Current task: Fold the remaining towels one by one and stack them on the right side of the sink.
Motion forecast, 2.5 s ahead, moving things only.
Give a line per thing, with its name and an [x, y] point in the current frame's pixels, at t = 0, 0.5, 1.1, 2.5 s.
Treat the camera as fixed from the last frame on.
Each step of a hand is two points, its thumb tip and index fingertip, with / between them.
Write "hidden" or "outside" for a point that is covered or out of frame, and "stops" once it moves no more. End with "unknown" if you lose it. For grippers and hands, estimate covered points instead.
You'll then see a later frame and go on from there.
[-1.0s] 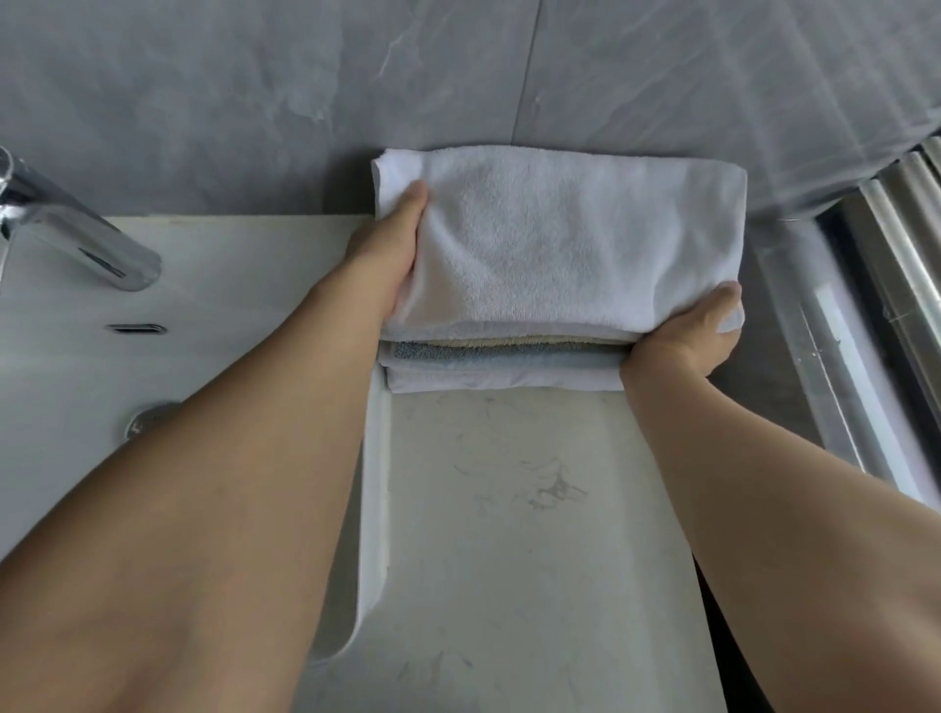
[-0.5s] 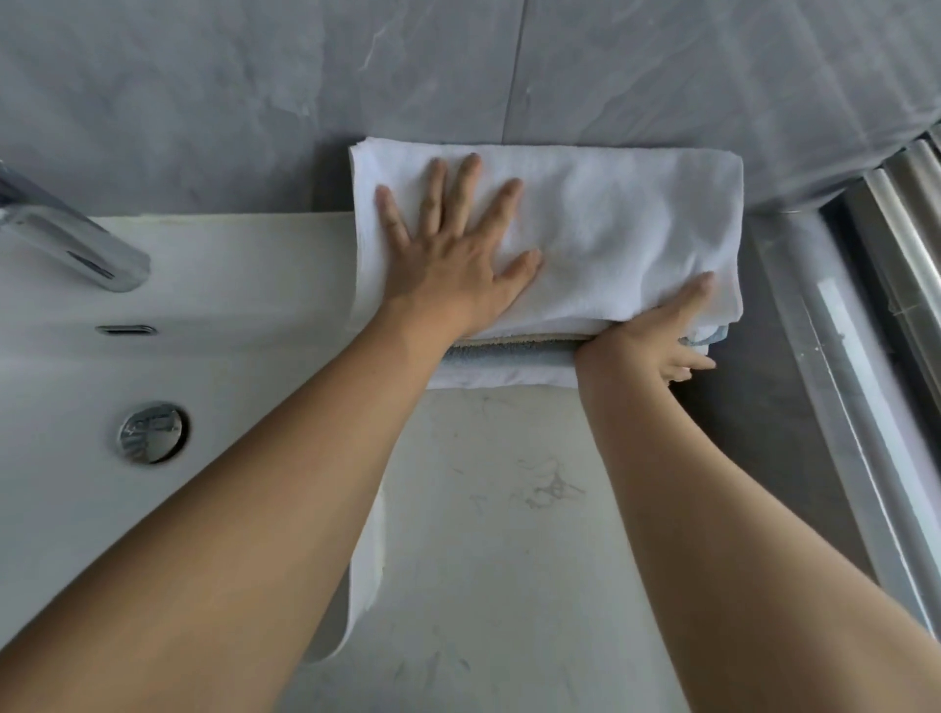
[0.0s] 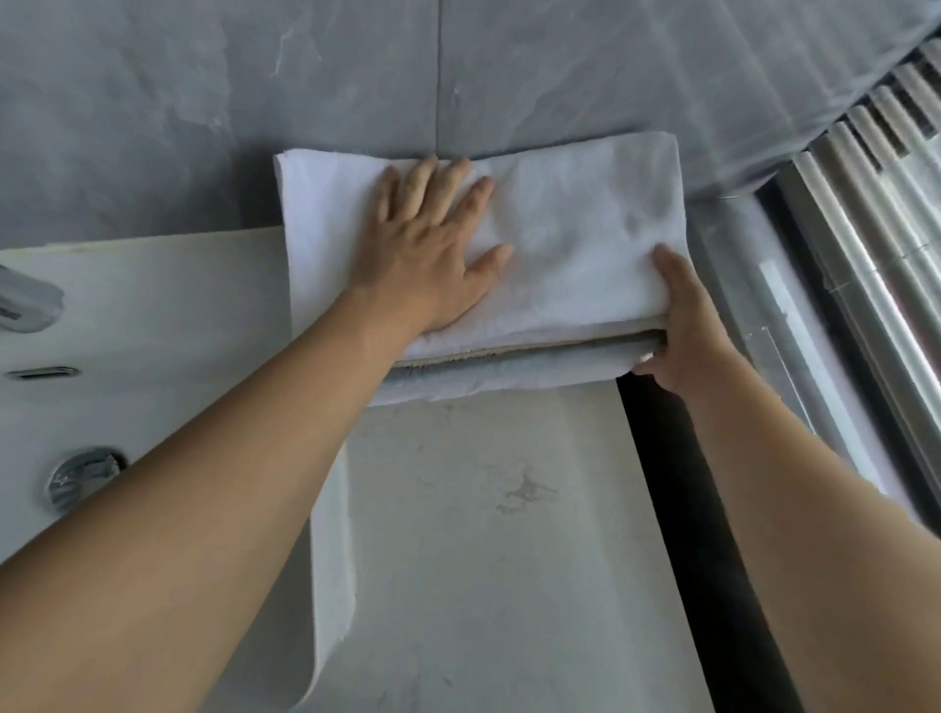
left hand: [501, 243]/[479, 171] [469, 288]/[468, 342] [360, 276]/[377, 343] [339, 289]/[371, 312]
right hand: [644, 244]/[635, 269] [621, 245]/[614, 273] [654, 260]/[664, 348] [618, 281]/[615, 341]

